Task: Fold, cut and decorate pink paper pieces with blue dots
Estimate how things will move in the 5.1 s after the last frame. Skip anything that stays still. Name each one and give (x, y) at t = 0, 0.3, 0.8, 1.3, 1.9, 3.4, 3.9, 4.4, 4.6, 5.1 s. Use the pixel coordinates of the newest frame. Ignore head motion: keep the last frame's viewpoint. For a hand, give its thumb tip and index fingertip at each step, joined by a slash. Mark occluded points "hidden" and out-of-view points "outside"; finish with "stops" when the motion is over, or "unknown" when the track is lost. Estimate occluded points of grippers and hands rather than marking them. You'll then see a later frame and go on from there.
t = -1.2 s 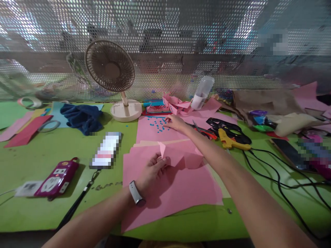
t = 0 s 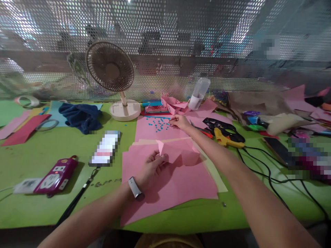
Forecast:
folded pink paper piece: (179, 152) (178, 152) (171, 153) (170, 154) (171, 157) (174, 160) stops
small blue paper dot: hidden (172, 121) (167, 148) (166, 151) (167, 154) (169, 156) (169, 156) (170, 156) (171, 153) (170, 151)
left hand: (168, 154)/(163, 155) (167, 154)/(163, 155) (167, 155)/(163, 154) (167, 155)/(164, 153) (169, 157)/(162, 149) unknown
right hand: (167, 122)/(171, 121) (170, 121)/(173, 122) (168, 145)/(168, 144) (167, 147)/(165, 146) (171, 150)/(169, 150) (174, 154)/(174, 157) (173, 155)/(174, 157) (174, 154)/(174, 158) (174, 152)/(175, 155) (174, 151)/(175, 154)

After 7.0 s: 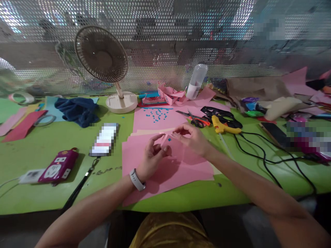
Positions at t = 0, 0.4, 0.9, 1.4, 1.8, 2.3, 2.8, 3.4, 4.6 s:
left hand: (169, 147)/(164, 135) (164, 141)/(162, 135) (164, 141)/(158, 133) (164, 142)/(158, 134) (165, 142)/(159, 135) (165, 143)/(160, 135) (166, 143)/(160, 135) (165, 143)/(160, 135) (168, 145)/(161, 134)
right hand: (173, 135)/(173, 135) (171, 139)/(170, 142) (170, 141)/(169, 143) (169, 140)/(170, 140) (168, 140)/(169, 141) (168, 141)/(170, 140) (168, 141)/(169, 141) (168, 145)/(169, 143) (169, 141)/(169, 143)

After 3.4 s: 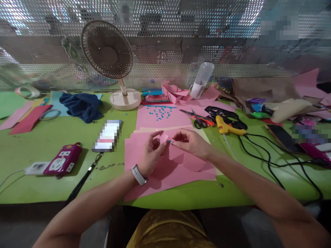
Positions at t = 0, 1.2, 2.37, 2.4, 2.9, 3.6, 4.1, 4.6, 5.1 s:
folded pink paper piece: (179, 151) (180, 151) (182, 148) (183, 148) (183, 146) (183, 144) (183, 143) (180, 141) (172, 134)
yellow hot glue gun: (226, 127) (226, 127) (226, 127) (226, 127) (226, 127) (226, 127) (225, 126) (237, 111) (197, 135)
small blue paper dot: (170, 141) (169, 142) (169, 134) (169, 133) (169, 135) (168, 135) (170, 133) (169, 132) (160, 125)
left hand: (169, 141)/(163, 133) (172, 143)/(164, 132) (168, 140)/(159, 126) (169, 141)/(160, 127) (170, 142)/(161, 130) (170, 142)/(162, 131) (167, 139)/(162, 130) (166, 140)/(162, 138) (160, 135)/(156, 133)
right hand: (171, 143)/(172, 141) (172, 139)/(173, 142) (174, 137)/(178, 142) (174, 137)/(178, 142) (180, 117)/(185, 123) (182, 122)/(178, 114) (235, 133)/(231, 125) (232, 122)/(233, 114) (188, 143)/(187, 138)

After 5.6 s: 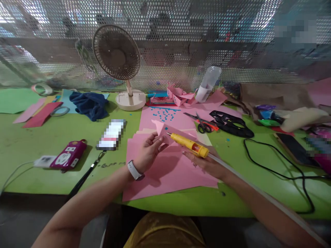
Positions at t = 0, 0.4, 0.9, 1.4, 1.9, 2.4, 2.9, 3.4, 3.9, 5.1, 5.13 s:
yellow hot glue gun: (191, 145) (191, 146) (189, 148) (188, 150) (186, 152) (184, 154) (186, 154) (189, 151) (256, 116) (227, 128) (227, 128)
right hand: (185, 156)/(184, 149) (185, 155)/(183, 147) (184, 154)/(183, 148) (185, 154)/(182, 146) (190, 157)/(181, 146) (190, 156)/(181, 145) (190, 156)/(184, 145) (188, 156)/(184, 149) (235, 127)/(230, 124) (175, 118)/(174, 117) (174, 118)/(173, 117)

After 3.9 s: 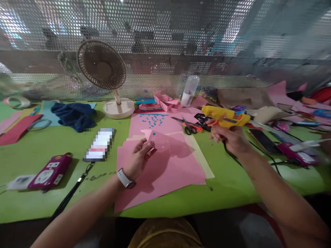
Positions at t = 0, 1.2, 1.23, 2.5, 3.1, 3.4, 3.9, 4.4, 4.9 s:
yellow hot glue gun: (225, 117) (209, 130) stops
small blue paper dot: hidden hidden hidden (163, 119) (165, 120) (155, 142) stops
right hand: (212, 127)/(208, 125) (164, 123)/(163, 122) (163, 123)/(162, 122) (164, 121)/(163, 122) (165, 121)/(166, 121) (157, 141)/(157, 142) (157, 142)/(157, 143) stops

